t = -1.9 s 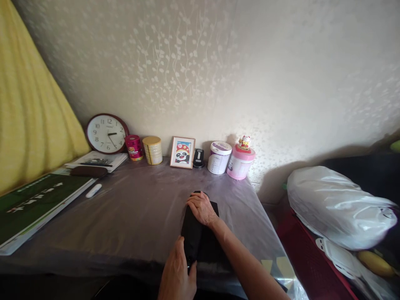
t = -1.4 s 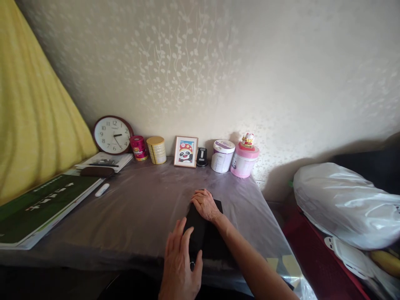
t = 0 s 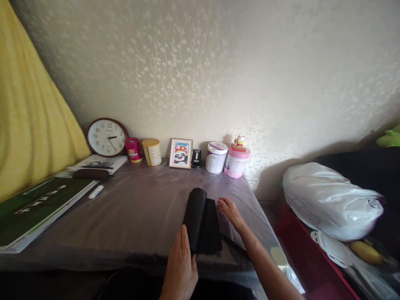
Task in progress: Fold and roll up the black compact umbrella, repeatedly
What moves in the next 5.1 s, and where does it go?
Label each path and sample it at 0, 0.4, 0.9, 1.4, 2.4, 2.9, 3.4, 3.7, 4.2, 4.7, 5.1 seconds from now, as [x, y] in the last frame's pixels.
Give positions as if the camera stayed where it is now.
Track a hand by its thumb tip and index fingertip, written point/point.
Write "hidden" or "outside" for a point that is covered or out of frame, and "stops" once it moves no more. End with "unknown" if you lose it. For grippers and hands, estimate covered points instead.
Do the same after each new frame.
black compact umbrella: [198, 223] [197, 222] [195, 222] [195, 221] [195, 220] [195, 220] [192, 220] [193, 221] [190, 222] [196, 221] [206, 219]
left hand: [188, 251]/[185, 226] [188, 252]/[184, 227] [188, 252]/[184, 227] [187, 252]/[184, 227] [187, 255]/[183, 227] [188, 256]/[184, 227] [186, 258]/[187, 228] [190, 257]/[189, 228] [189, 257]/[186, 230] [198, 262]/[192, 229] [205, 256]/[197, 221]
right hand: [220, 200]/[216, 199] [209, 207]/[209, 202] [200, 206]/[201, 198] [201, 205]/[198, 199] [206, 204]/[202, 202] [206, 202]/[200, 200] [198, 199]/[196, 199] [190, 200]/[200, 194] [186, 206]/[199, 193] [196, 201]/[204, 193] [211, 195]/[212, 191]

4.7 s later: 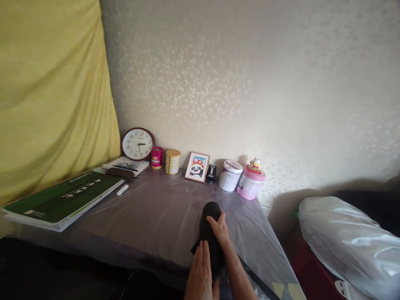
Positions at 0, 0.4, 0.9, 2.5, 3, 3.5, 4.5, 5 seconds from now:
black compact umbrella: [209, 237] [221, 236] [220, 234] [240, 235] [240, 237] [241, 238] [239, 240] [236, 235]
left hand: [210, 283]/[206, 244] [220, 275]/[212, 236] [214, 279]/[215, 242] [235, 282]/[228, 248] [243, 282]/[236, 248] unknown
right hand: [210, 216]/[218, 210] [227, 212]/[226, 209] [229, 218]/[225, 216] [248, 223]/[242, 221] unknown

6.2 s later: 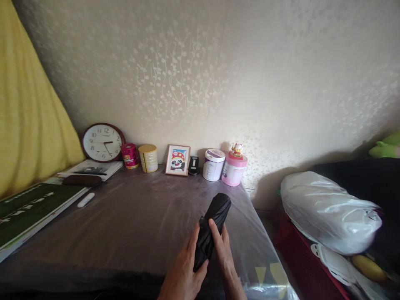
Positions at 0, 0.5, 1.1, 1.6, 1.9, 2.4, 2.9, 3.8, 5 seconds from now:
black compact umbrella: [210, 231] [203, 234] [202, 233] [201, 233] [202, 235] [200, 236] [200, 236] [195, 233] [218, 228]
left hand: [203, 259]/[198, 226] [192, 260]/[199, 231] [193, 259]/[201, 234] [192, 262]/[201, 237] [193, 265]/[193, 237] [188, 274]/[191, 236] [181, 282]/[193, 239] [173, 255]/[170, 232] [190, 270]/[187, 242]
right hand: [213, 221]/[212, 218] [207, 226]/[209, 217] [210, 235]/[208, 233] [203, 226]/[197, 229] [196, 228]/[192, 227] [201, 223]/[196, 219] [199, 229]/[193, 224] [236, 237]/[231, 236] unknown

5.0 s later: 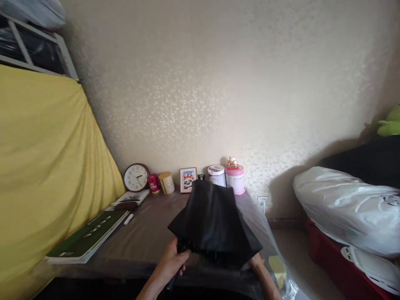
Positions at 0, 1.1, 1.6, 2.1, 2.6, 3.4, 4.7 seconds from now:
black compact umbrella: [211, 223] [204, 227] [212, 232] [215, 236] [215, 237] [214, 240] [217, 239]
left hand: [190, 251]/[189, 235] [195, 254]/[196, 247] [197, 259]/[197, 236] [199, 265]/[199, 238] [196, 266]/[204, 243] unknown

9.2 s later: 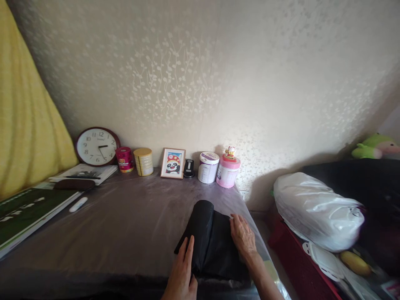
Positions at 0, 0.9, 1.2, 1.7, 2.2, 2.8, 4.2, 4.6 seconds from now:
left hand: [185, 275]/[192, 237] [188, 276]/[191, 236] [187, 276]/[191, 237] [187, 280]/[192, 238] [186, 281]/[192, 245] [189, 274]/[189, 242] [187, 275]/[187, 244] [187, 275]/[185, 249]
right hand: [232, 221]/[228, 216] [241, 235]/[236, 232] [232, 224]/[229, 227] [223, 210]/[221, 218] [201, 204]/[201, 203] [195, 218]/[192, 212] [202, 229]/[196, 227] [193, 227]/[186, 222]

